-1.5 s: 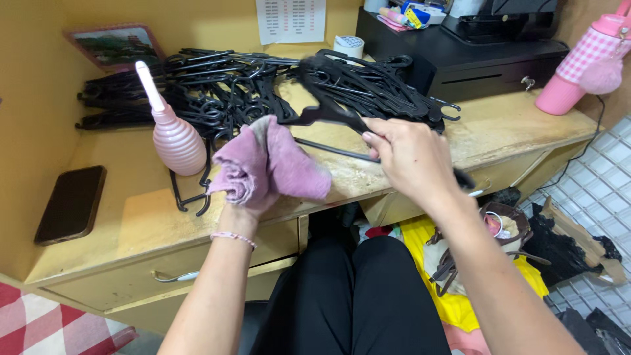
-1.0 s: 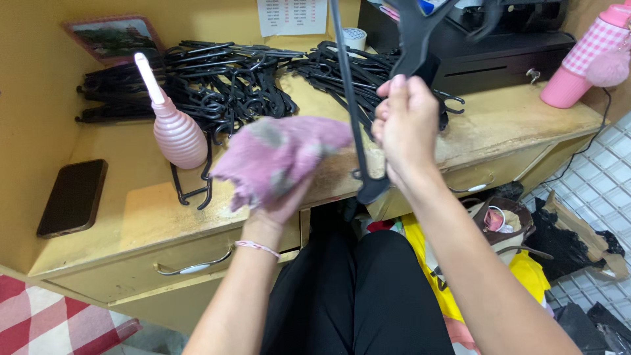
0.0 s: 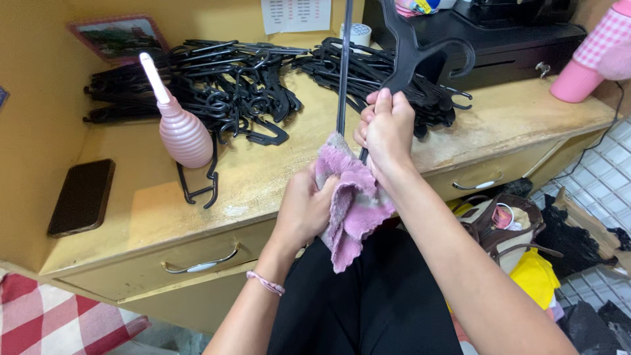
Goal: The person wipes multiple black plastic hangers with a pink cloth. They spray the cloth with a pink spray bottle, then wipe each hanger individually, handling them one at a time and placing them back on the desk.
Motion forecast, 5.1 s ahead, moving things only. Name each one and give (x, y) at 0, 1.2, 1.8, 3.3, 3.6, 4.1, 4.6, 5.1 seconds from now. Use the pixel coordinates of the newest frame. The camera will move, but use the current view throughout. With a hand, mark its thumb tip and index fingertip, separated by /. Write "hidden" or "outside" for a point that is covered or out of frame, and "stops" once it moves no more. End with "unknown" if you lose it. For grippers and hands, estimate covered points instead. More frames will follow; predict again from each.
black plastic hanger: (402, 64) (358, 78) (356, 99) (335, 115) (342, 88) (371, 83) (345, 107) (343, 127)
pink cloth with grey spots: (350, 197) (346, 198) (320, 184) (267, 103) (314, 142) (348, 179) (307, 137) (275, 101)
left hand: (341, 180)/(343, 178) (335, 176)/(342, 178) (316, 160)/(324, 165) (249, 85)/(261, 97) (299, 126)/(311, 137) (338, 164)/(335, 174) (294, 125)/(304, 132) (258, 85)/(269, 95)
right hand: (386, 94)/(372, 105) (353, 104)/(345, 119) (348, 122)/(338, 138) (335, 142)/(333, 158) (337, 121)/(327, 125) (361, 107)/(352, 122) (341, 136)/(333, 153) (342, 159)/(336, 179)

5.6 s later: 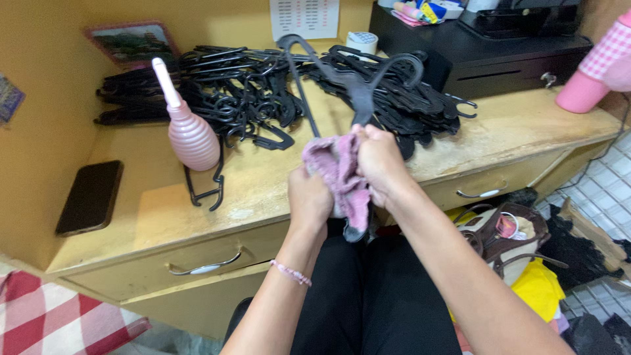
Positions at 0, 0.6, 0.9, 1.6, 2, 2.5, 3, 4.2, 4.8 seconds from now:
black plastic hanger: (361, 101) (349, 160) (394, 115) (409, 127) (369, 154) (370, 131) (368, 133) (369, 117) (324, 158)
pink cloth with grey spots: (338, 177) (280, 142) (287, 155) (275, 153) (328, 165) (324, 181) (314, 184) (274, 185) (311, 158)
left hand: (331, 165)/(337, 168) (261, 136)/(271, 135) (275, 130)/(285, 139) (275, 135)/(291, 134) (338, 149)/(347, 149) (328, 160)/(335, 160) (322, 158)/(317, 168) (275, 166)/(279, 165) (313, 140)/(290, 133)
right hand: (355, 126)/(345, 139) (352, 183)/(349, 203) (397, 107)/(384, 127) (419, 114)/(437, 134) (359, 147)/(371, 164) (376, 124)/(384, 144) (374, 124)/(388, 142) (397, 117)/(393, 129) (342, 146)/(343, 145)

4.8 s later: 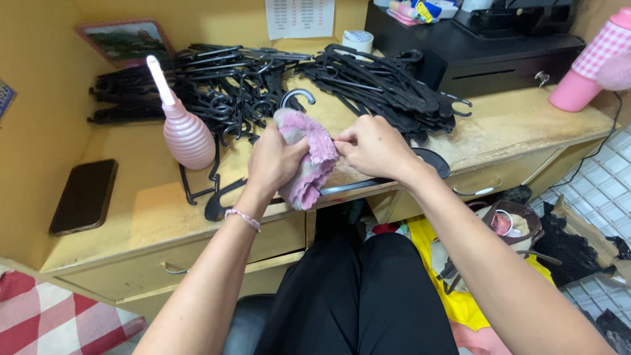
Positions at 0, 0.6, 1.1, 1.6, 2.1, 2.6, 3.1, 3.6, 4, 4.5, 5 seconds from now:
black plastic hanger: (320, 158) (331, 152) (338, 142) (348, 160) (348, 159) (345, 159) (344, 160) (360, 113) (348, 122) (355, 135) (370, 123)
pink cloth with grey spots: (308, 158) (311, 145) (310, 144) (323, 147) (319, 149) (313, 146) (303, 150) (309, 142) (302, 154) (316, 186) (324, 147)
left hand: (310, 140)/(287, 133) (321, 131)/(281, 115) (306, 123)/(301, 134) (318, 128)/(326, 131) (306, 132)/(315, 132) (303, 126)/(312, 133) (295, 127)/(303, 131) (298, 130)/(299, 128) (294, 136)/(294, 141) (313, 163)/(320, 162) (314, 141)/(316, 140)
right hand: (337, 146)/(338, 145) (345, 148)/(330, 149) (345, 132)/(359, 144) (344, 141)/(343, 135) (348, 138)/(350, 142) (343, 143)/(347, 146) (350, 147)/(355, 150) (337, 95)/(347, 108) (337, 105)/(342, 122) (333, 135)/(346, 147) (354, 99)/(360, 117)

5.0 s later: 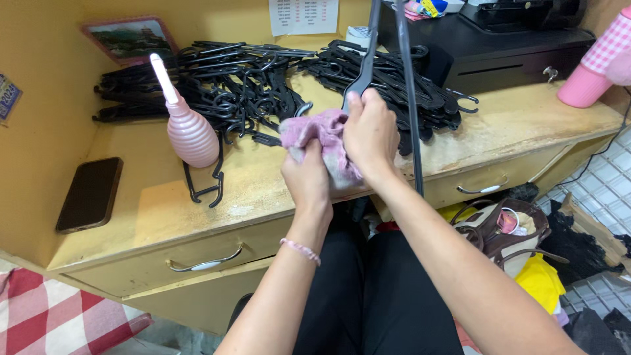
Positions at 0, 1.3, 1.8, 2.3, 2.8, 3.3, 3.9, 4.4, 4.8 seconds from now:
black plastic hanger: (370, 118) (337, 151) (330, 157) (336, 152) (327, 158) (337, 152) (367, 128) (394, 34) (406, 45)
pink cloth with grey spots: (323, 143) (293, 104) (280, 101) (303, 107) (281, 102) (314, 116) (251, 101) (278, 106) (292, 97)
left hand: (313, 137)/(315, 136) (285, 105)/(289, 111) (272, 97)/(275, 102) (293, 103)/(297, 108) (270, 93)/(271, 98) (310, 116)/(311, 120) (235, 91)/(236, 97) (264, 90)/(274, 97) (279, 83)/(290, 89)
right hand: (353, 94)/(359, 112) (305, 152)/(315, 159) (306, 166)/(320, 176) (307, 151)/(316, 160) (305, 161)/(319, 172) (316, 151)/(328, 161) (333, 151)/(346, 121) (381, 17)/(381, 36) (404, 21)/(408, 38)

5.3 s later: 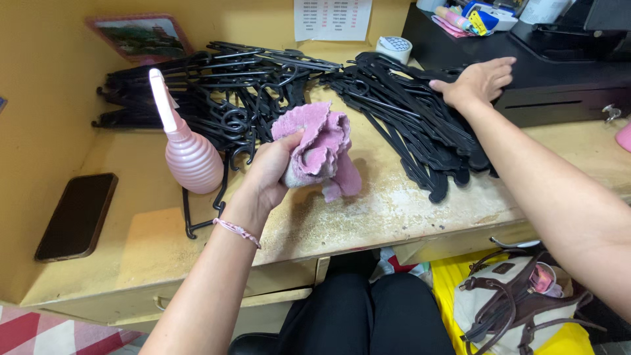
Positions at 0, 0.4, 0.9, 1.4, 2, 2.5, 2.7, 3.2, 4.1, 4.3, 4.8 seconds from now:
pink cloth with grey spots: (317, 146) (318, 139) (345, 156) (344, 199) (349, 192) (348, 226) (339, 229) (326, 223) (336, 222) (330, 206) (320, 204)
left hand: (302, 133)/(315, 137) (292, 132)/(316, 129) (275, 151)/(306, 157) (329, 207)/(304, 137) (280, 140)/(277, 126) (288, 243)/(293, 231) (309, 286)/(303, 266) (201, 161)/(128, 149) (296, 252)/(272, 249) (284, 219)/(278, 225) (268, 189)/(280, 183)
right hand: (434, 85)/(514, 56) (412, 70)/(438, 61) (377, 126)/(373, 126) (373, 166)/(366, 157) (400, 111)/(397, 99) (425, 201)/(410, 199) (426, 227)/(407, 225) (369, 219)/(401, 206) (324, 160)/(342, 122) (318, 250)/(319, 209) (379, 215)/(373, 221)

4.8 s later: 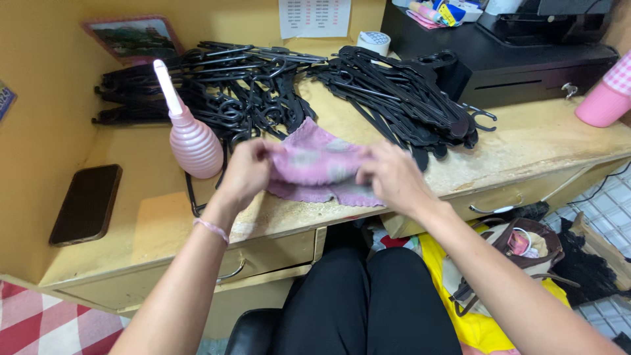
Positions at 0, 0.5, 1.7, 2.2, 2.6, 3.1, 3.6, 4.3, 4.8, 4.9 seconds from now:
pink cloth with grey spots: (317, 168) (329, 169) (359, 164) (340, 135) (345, 143) (341, 143) (330, 166) (329, 167) (345, 157) (342, 157)
pink ribbed spray bottle: (193, 139) (193, 139) (193, 139) (193, 139) (193, 139) (193, 139) (193, 139) (202, 135) (273, 220) (291, 233)
left hand: (271, 159)/(281, 153) (299, 207)/(283, 193) (310, 194)/(307, 185) (285, 112)/(259, 112) (261, 97)/(254, 97) (259, 100)/(259, 76) (270, 188)/(279, 183) (210, 106)/(184, 76) (304, 170)/(304, 166) (325, 190)/(321, 181)
right hand: (369, 173)/(364, 178) (369, 195)/(372, 193) (399, 138)/(402, 132) (432, 73)/(433, 71) (439, 92)/(434, 83) (411, 82)/(402, 70) (392, 181)/(388, 171) (363, 165)/(365, 159) (370, 136)/(361, 129) (369, 136)/(361, 128)

